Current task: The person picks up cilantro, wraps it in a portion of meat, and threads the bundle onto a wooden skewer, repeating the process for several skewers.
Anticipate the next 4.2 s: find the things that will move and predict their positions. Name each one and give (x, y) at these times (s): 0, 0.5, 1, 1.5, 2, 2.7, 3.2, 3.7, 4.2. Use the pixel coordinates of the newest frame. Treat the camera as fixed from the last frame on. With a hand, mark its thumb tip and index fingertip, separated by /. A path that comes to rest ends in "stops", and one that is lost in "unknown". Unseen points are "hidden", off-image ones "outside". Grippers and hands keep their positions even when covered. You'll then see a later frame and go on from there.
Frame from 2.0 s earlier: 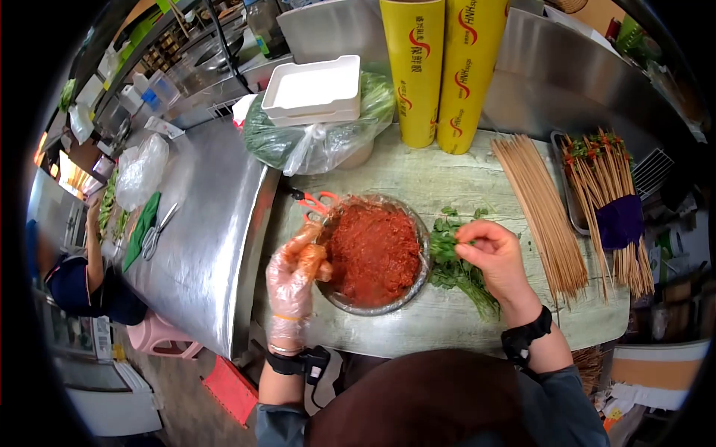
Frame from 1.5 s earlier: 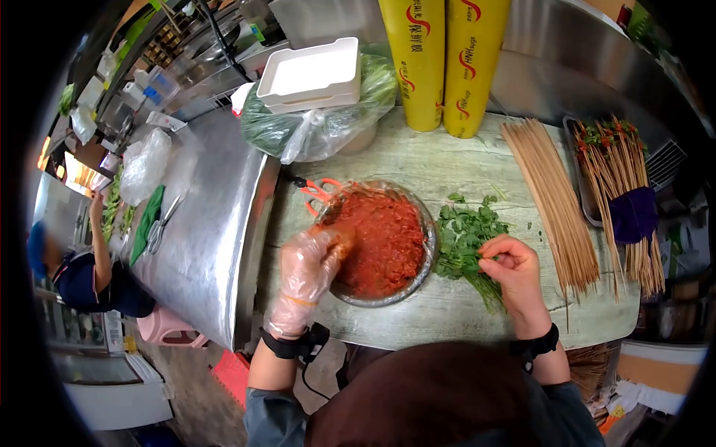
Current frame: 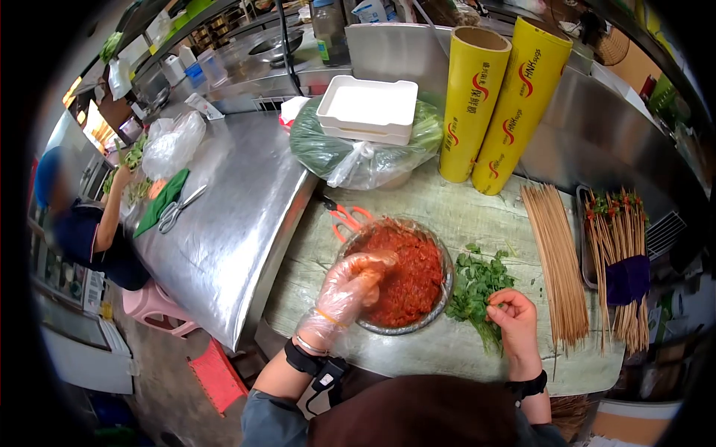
folded cilantro sprig: (479, 306) (477, 306) (477, 305) (432, 310) (411, 295) (418, 288) (422, 286) (422, 286) (380, 250)
portion of red marinated meat: (379, 266) (384, 272) (383, 273) (396, 287) (409, 298) (405, 291) (412, 292) (412, 293) (376, 260)
left hand: (377, 274)/(386, 263) (379, 273)/(388, 270) (387, 272)/(392, 264) (395, 275)/(407, 275) (412, 299)/(420, 284) (406, 290)/(413, 277) (407, 296)/(415, 275) (407, 293)/(415, 274) (373, 260)/(379, 244)
right hand: (489, 309)/(494, 302) (488, 309)/(492, 302) (487, 309)/(493, 301) (452, 314)/(453, 306) (425, 295)/(429, 287) (565, 266)/(569, 261) (563, 270)/(572, 265) (574, 258)/(576, 259) (523, 264)/(519, 257)

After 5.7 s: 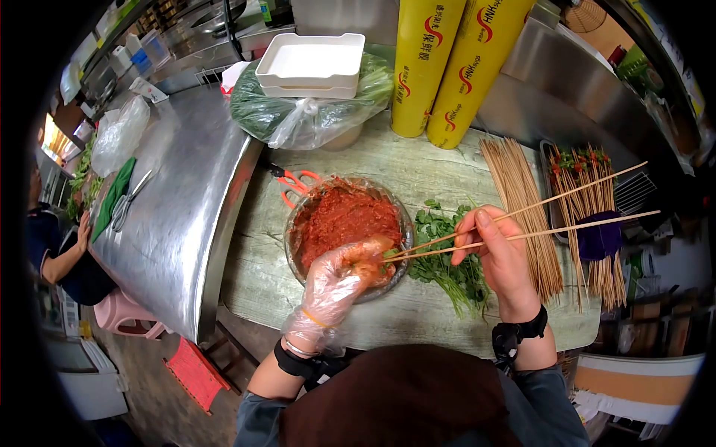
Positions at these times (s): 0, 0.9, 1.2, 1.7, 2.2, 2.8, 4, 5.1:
folded cilantro sprig: (389, 255) (385, 248) (361, 227) (343, 217) (340, 217) (333, 216) (327, 213) (344, 219)
portion of red marinated meat: (380, 263) (377, 256) (358, 238) (343, 228) (339, 228) (331, 227) (325, 226) (340, 230)
pair of wooden skewers: (520, 223) (524, 220) (518, 255) (505, 288) (498, 289) (479, 335) (420, 349) (446, 331)
left hand: (374, 267)/(381, 248) (365, 253)/(376, 245) (348, 240)/(354, 226) (351, 241)/(347, 225) (349, 240)/(345, 228) (336, 237)/(334, 223) (315, 226)/(318, 210) (331, 230)/(336, 216)
right hand: (484, 212)/(462, 230) (483, 210)/(463, 227) (488, 235)/(463, 247) (444, 260)/(430, 262) (431, 265)/(415, 262) (378, 277)/(375, 264) (347, 293)/(330, 263) (383, 282)/(378, 271)

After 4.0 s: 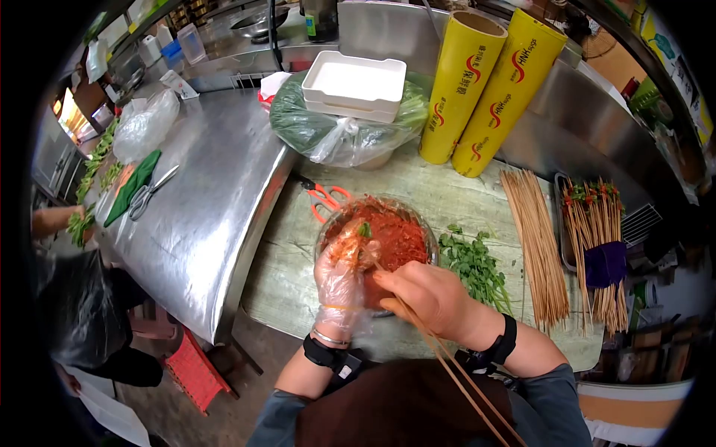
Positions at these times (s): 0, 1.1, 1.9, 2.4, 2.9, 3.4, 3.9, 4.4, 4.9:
folded cilantro sprig: (365, 229) (379, 236) (370, 229) (374, 229) (382, 231) hidden hidden hidden hidden
portion of red marinated meat: (361, 241) (374, 246) (361, 240) (367, 241) (377, 240) hidden hidden hidden hidden
pair of wooden skewers: (447, 358) (470, 343) (457, 287) (464, 286) (482, 275) (583, 244) (583, 270) stops
left hand: (353, 241)/(355, 225) (367, 245)/(371, 233) (364, 242)/(345, 215) (365, 243)/(348, 219) (363, 240)/(344, 212) (354, 248)/(351, 226) (366, 251)/(363, 228) (357, 243)/(358, 224) (360, 246)/(361, 227)
right hand: (386, 303)/(378, 275) (419, 296)/(416, 285) (450, 290)/(438, 278) (450, 285)/(441, 269) (512, 277)/(499, 271) (607, 256)/(599, 247) (486, 426)/(486, 403) outside (527, 269)/(527, 266)

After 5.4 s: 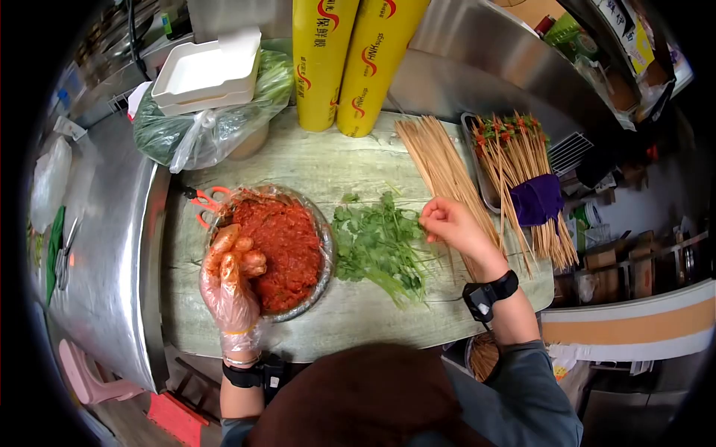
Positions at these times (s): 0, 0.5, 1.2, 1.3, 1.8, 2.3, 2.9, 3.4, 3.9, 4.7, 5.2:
long leafy cilantro sprig: hidden hidden (393, 243) (399, 242) (436, 207) (451, 194) (410, 221) (417, 218) (376, 246) (323, 263) (355, 281)
left hand: (231, 254)/(231, 233) (230, 252)/(231, 233) (231, 255)/(233, 236) (230, 254)/(233, 237) (230, 255)/(232, 237) (232, 255)/(233, 236) (233, 256)/(235, 235) (234, 255)/(235, 236) (273, 266)/(269, 243) (294, 272)/(296, 257) (233, 294)/(225, 268)
right hand: (421, 222)/(423, 222) (428, 210)/(426, 207) (397, 251)/(409, 254) (402, 251)/(412, 253) (441, 215)/(440, 213) (440, 201)/(437, 203) (414, 220)/(412, 221) (423, 217)/(414, 214) (380, 249)/(370, 242) (322, 269)/(317, 252) (366, 277)/(362, 266)

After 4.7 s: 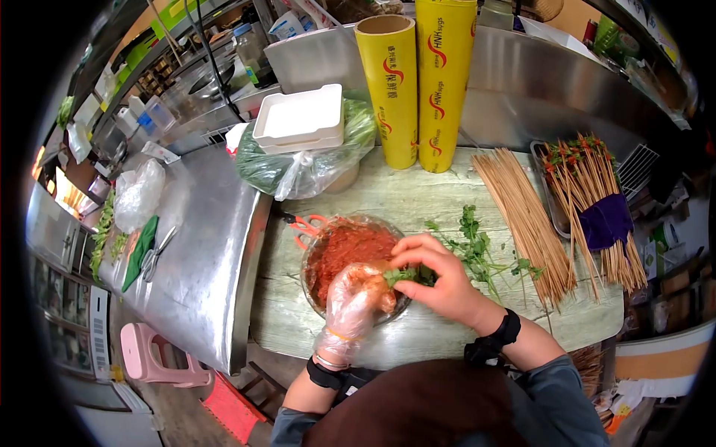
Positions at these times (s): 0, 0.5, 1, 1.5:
long leafy cilantro sprig: (403, 276) (430, 295) (439, 331) (438, 332)
left hand: (378, 282)/(382, 271) (325, 297)/(321, 276) (326, 294)/(329, 283) (375, 279)/(361, 271)
right hand: (401, 280)/(397, 266) (440, 293)/(437, 283) (451, 330)/(450, 322) (449, 330)/(449, 323)

